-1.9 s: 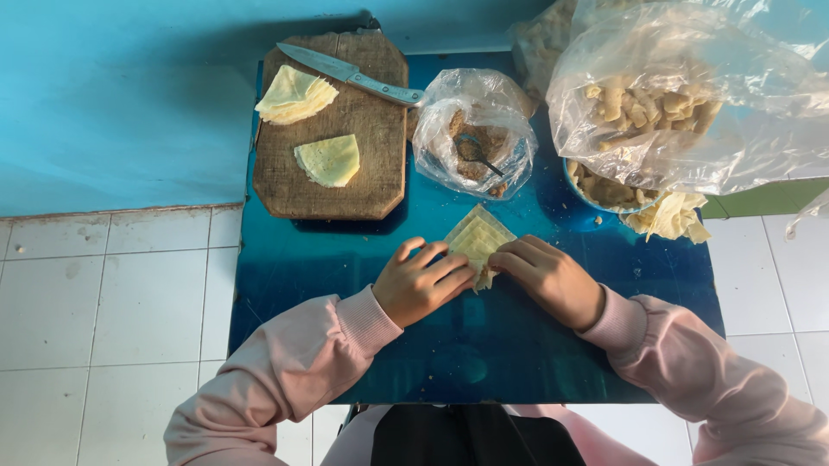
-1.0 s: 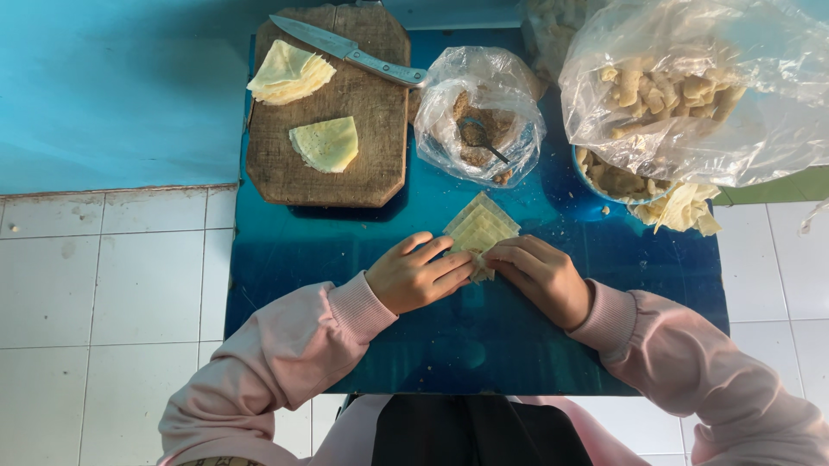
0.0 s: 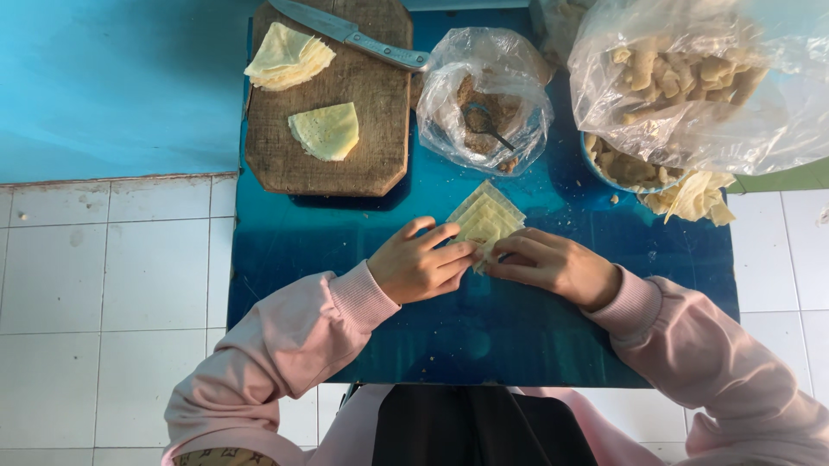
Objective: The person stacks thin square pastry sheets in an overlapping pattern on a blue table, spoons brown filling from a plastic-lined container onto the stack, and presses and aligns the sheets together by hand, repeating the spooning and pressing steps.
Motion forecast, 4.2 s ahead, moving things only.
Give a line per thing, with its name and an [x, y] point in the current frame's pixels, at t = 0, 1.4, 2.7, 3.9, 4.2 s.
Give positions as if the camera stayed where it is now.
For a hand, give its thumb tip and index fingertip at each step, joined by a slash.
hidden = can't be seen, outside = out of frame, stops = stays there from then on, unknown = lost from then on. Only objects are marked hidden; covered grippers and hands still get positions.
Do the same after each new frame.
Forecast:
left hand: [463, 271]/[465, 260] [471, 249]/[462, 243] [462, 254]/[473, 246] [471, 253]/[474, 241] [473, 247]/[473, 238]
right hand: [519, 276]/[487, 264] [497, 251]/[497, 242] [487, 259]/[491, 244] stops

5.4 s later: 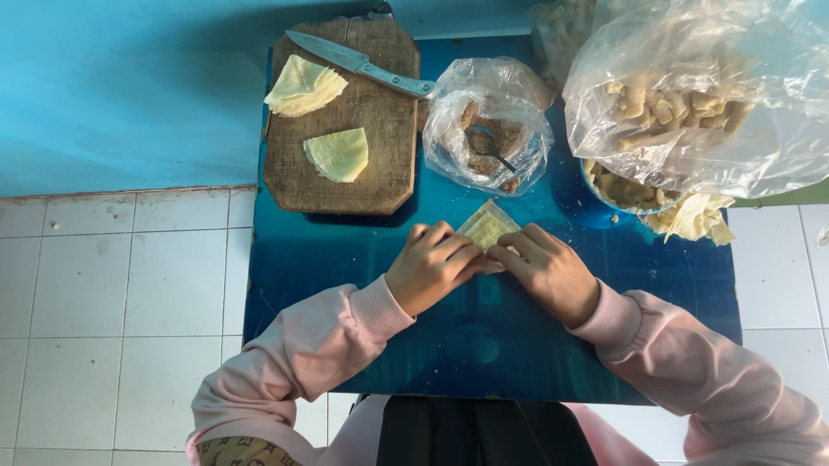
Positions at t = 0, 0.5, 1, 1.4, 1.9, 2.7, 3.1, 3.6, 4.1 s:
left hand: [479, 268]/[478, 252] [476, 267]/[475, 251] [477, 259]/[474, 250] [479, 261]/[473, 249] [477, 252]/[472, 243] [476, 259]/[474, 243] [474, 250]/[473, 240] [477, 243]/[474, 229] [467, 238]/[469, 224]
right hand: [506, 266]/[491, 248] [500, 271]/[494, 255] [494, 264]/[493, 252] [495, 255]/[494, 246] [507, 258]/[492, 243] [499, 261]/[490, 242] [498, 252]/[489, 234] [496, 244]/[488, 228] [495, 235]/[490, 212]

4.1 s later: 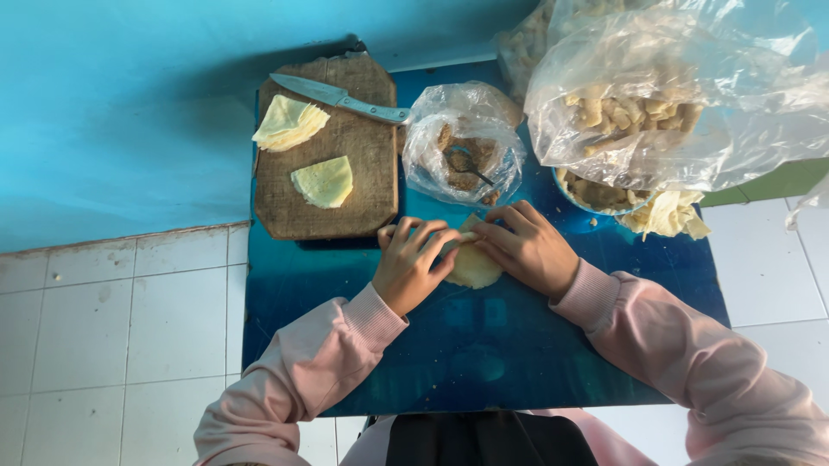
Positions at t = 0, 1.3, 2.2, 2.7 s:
left hand: [456, 252]/[456, 238] [451, 258]/[451, 253] [456, 269]/[460, 266] [456, 271]/[458, 269]
right hand: [482, 247]/[475, 225] [601, 76]/[616, 76] [565, 178]/[567, 148] [482, 172]/[492, 154]

